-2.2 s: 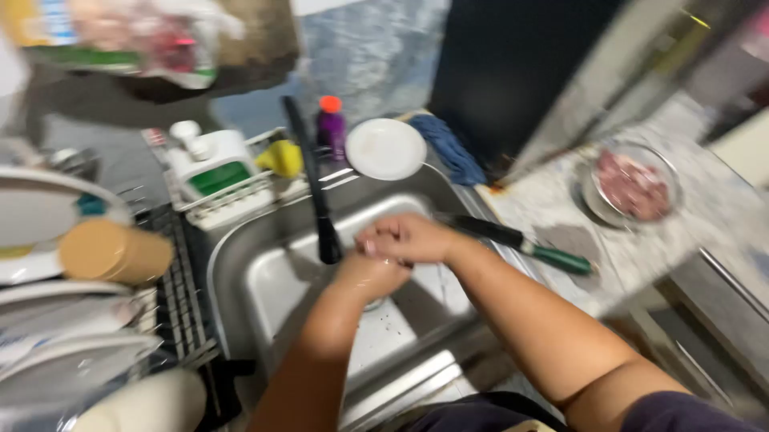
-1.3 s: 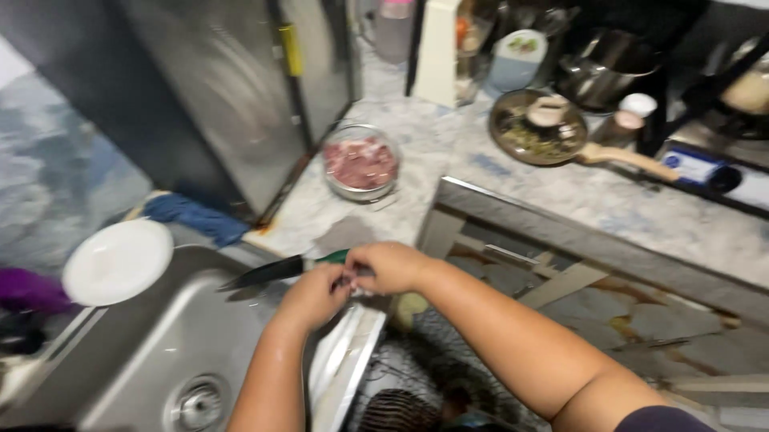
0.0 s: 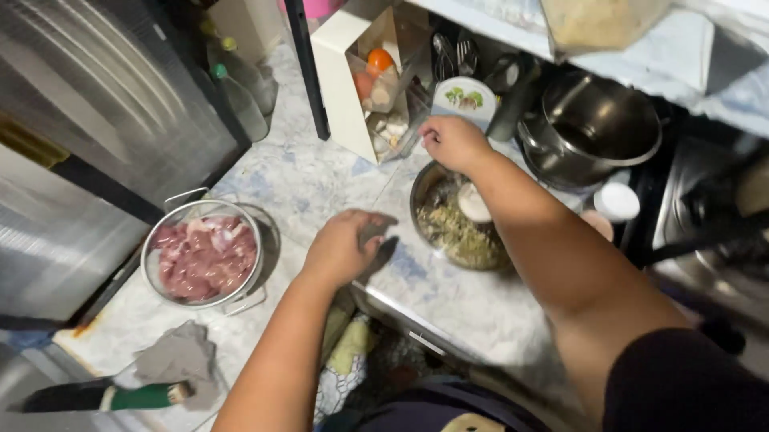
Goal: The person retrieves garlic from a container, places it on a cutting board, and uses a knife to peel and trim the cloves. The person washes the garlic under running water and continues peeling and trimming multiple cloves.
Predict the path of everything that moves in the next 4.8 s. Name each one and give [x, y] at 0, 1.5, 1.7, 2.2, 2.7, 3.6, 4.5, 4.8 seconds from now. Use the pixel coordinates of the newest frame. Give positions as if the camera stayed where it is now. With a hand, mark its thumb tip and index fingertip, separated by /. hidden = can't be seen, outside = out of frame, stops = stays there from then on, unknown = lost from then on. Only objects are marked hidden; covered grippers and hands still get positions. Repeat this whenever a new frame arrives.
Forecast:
garlic bulb: hidden hidden hidden hidden hidden hidden [344, 235] [278, 300]
yellowish garlic clove: hidden [361, 188] [303, 246] [164, 379] [173, 370] stops
left hand: [379, 242]/[381, 222] [366, 217]/[350, 195] [308, 255]/[302, 240] [137, 420]/[119, 408] [260, 305]/[255, 290] [368, 227]/[364, 214] [349, 253]/[336, 220] [274, 310]/[277, 289]
right hand: [425, 142]/[421, 136] [371, 191]/[363, 175] [311, 254]/[301, 240] [171, 377]/[166, 363] [275, 302]/[269, 288] [393, 120]/[394, 111] [367, 218]/[363, 211] [275, 292]/[288, 287]

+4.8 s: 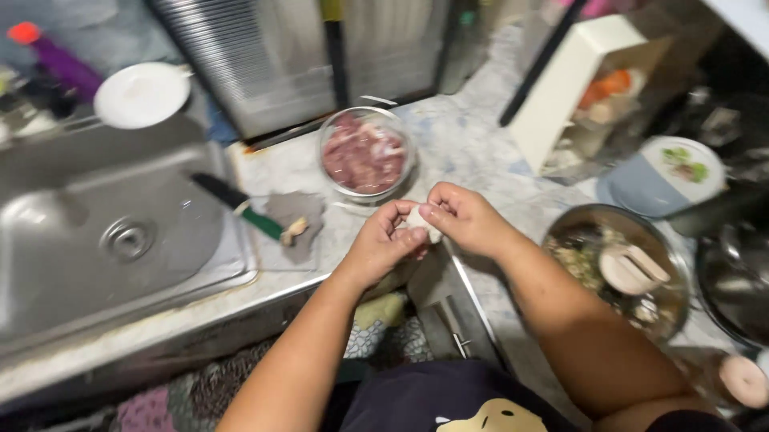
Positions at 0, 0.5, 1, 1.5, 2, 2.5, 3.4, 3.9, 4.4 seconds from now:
garlic bulb: [422, 222] [311, 232] [279, 221] [247, 215] [258, 211] [244, 211] [224, 224] [248, 224] [252, 230]
white garlic clove: hidden hidden hidden hidden hidden hidden hidden [315, 205] [322, 223]
left hand: [420, 227]/[425, 213] [315, 225]/[310, 217] [252, 209]/[261, 206] [234, 207]/[234, 197] [260, 216]/[256, 198] [249, 212]/[252, 196] [215, 217]/[228, 211] [236, 220]/[250, 208] [245, 225]/[256, 214]
right hand: [423, 215]/[432, 218] [323, 227]/[323, 231] [297, 198]/[283, 211] [311, 213]/[311, 197] [310, 191]/[307, 190] [251, 202]/[263, 202] [224, 211]/[236, 215] [310, 185]/[317, 196] [323, 205]/[316, 200]

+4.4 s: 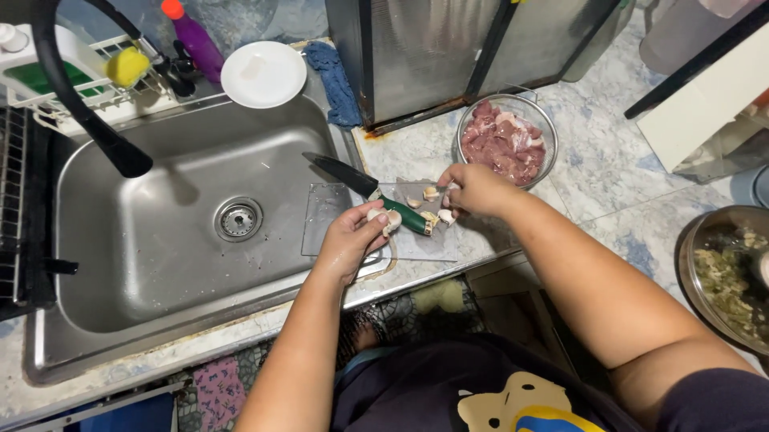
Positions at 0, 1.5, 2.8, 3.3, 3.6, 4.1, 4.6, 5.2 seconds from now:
garlic bulb: [384, 220] [305, 219] [322, 196] [331, 202] [356, 198] [485, 200] [725, 188] [697, 137]
pale garlic clove: hidden hidden hidden [353, 175] [364, 180] [381, 187] [399, 195] [399, 195]
left hand: [383, 215]/[383, 203] [296, 218]/[297, 207] [317, 197]/[312, 183] [322, 197]/[323, 187] [351, 193]/[350, 183] [468, 193]/[462, 192] [665, 196]/[662, 199] [636, 186]/[624, 190]
right hand: [450, 197]/[439, 191] [338, 209]/[332, 211] [332, 205]/[323, 184] [354, 167]/[342, 167] [431, 183]/[434, 185] [483, 216]/[483, 181] [726, 187]/[713, 193] [717, 153]/[726, 137]

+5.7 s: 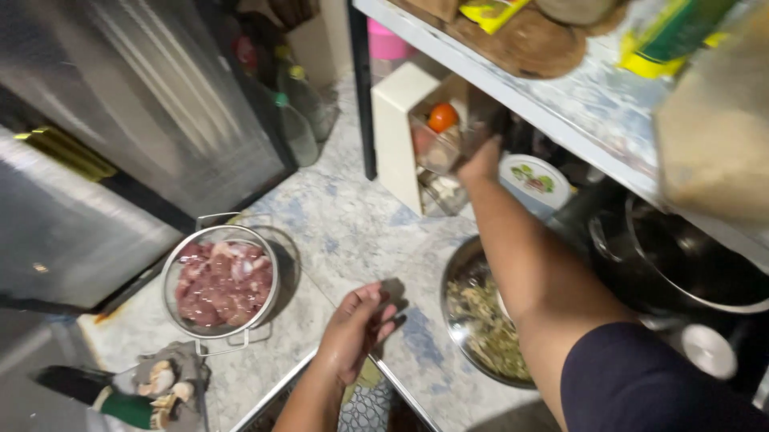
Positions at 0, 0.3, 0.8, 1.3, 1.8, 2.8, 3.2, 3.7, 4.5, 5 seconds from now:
green-handled kitchen knife: [102, 396] [102, 396] [102, 396] [102, 396] [102, 396] [102, 396] [90, 414] [125, 391] [165, 391] [148, 388]
small purple shallot: hidden hidden hidden hidden hidden [225, 383] outside outside [128, 413] [126, 412]
left hand: [372, 294]/[377, 287] [364, 293]/[372, 286] [367, 275]/[375, 267] [383, 274]/[388, 266] [449, 173]/[460, 159] [243, 386]/[218, 363] outside outside [140, 417]/[133, 395] [133, 418]/[127, 400]
right hand: [454, 155]/[462, 134] [452, 134]/[456, 117] [476, 135]/[482, 122] [519, 113]/[505, 102] [507, 141]/[504, 129] [248, 355]/[248, 340] outside/[109, 430] [111, 427]/[127, 400] [164, 424]/[176, 409] [145, 426]/[163, 402]

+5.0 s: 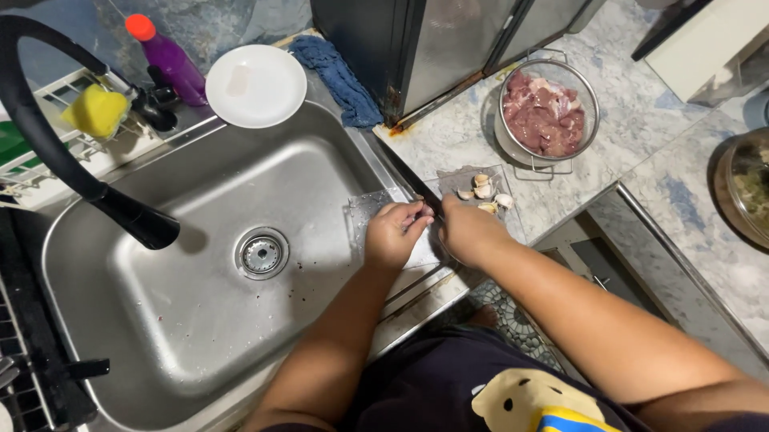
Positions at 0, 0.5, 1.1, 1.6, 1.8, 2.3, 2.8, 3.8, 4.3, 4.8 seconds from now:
green-handled kitchen knife: [429, 202] [430, 201] [433, 212] [459, 239] [478, 209] [457, 194] [420, 194] [475, 229] stops
small purple shallot: [422, 215] [422, 217] [419, 215] [405, 213] [421, 208] [422, 191] [349, 174] hidden hidden hidden
left hand: [429, 220]/[421, 204] [428, 218]/[420, 205] [428, 218]/[416, 205] [418, 214]/[406, 191] [415, 213]/[404, 181] [426, 190]/[416, 183] [351, 178]/[354, 175] [254, 251]/[249, 237] [233, 245]/[233, 240] [253, 255]/[258, 254]
right hand: [444, 228]/[451, 214] [438, 224]/[445, 212] [443, 244]/[450, 228] [472, 256]/[473, 248] [489, 228]/[482, 220] [464, 219]/[463, 190] [398, 243]/[395, 216] [218, 198]/[219, 190] [234, 243]/[232, 255] [227, 245]/[224, 253]

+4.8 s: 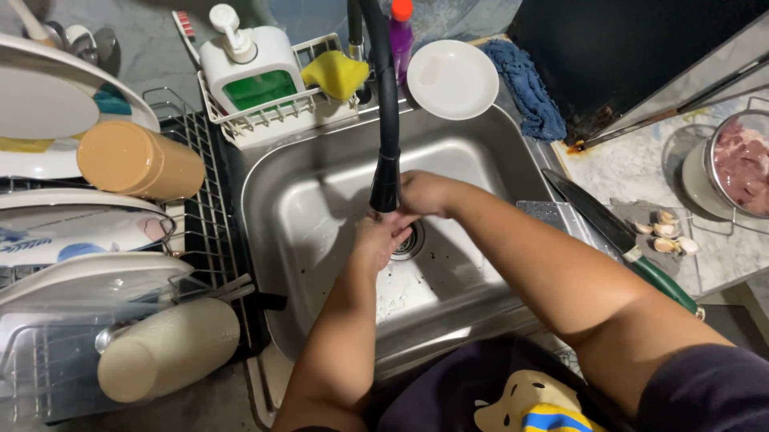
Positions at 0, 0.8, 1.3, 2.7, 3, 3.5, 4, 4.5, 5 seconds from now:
green-handled kitchen knife: [627, 250] [627, 250] [627, 250] [627, 250] [627, 250] [627, 250] [639, 233] [643, 253] [622, 249]
small purple shallot: hidden hidden [384, 228] hidden hidden hidden [626, 225] [648, 235] hidden
black faucet handle: hidden hidden hidden hidden [371, 71] [376, 46] stops
left hand: [384, 211]/[389, 210] [384, 224]/[385, 213] [384, 226]/[374, 214] [393, 208]/[394, 206] [395, 217]/[397, 221] [481, 218]/[481, 188] [634, 229]/[637, 217] [651, 243]/[653, 222] [768, 181]/outside
right hand: [386, 194]/[379, 201] [396, 235]/[396, 227] [392, 224]/[392, 220] [373, 101]/[369, 105] [377, 40]/[371, 48] [591, 206]/[584, 185] [682, 267]/[685, 240] [688, 288]/[695, 253] [656, 301]/[655, 268]

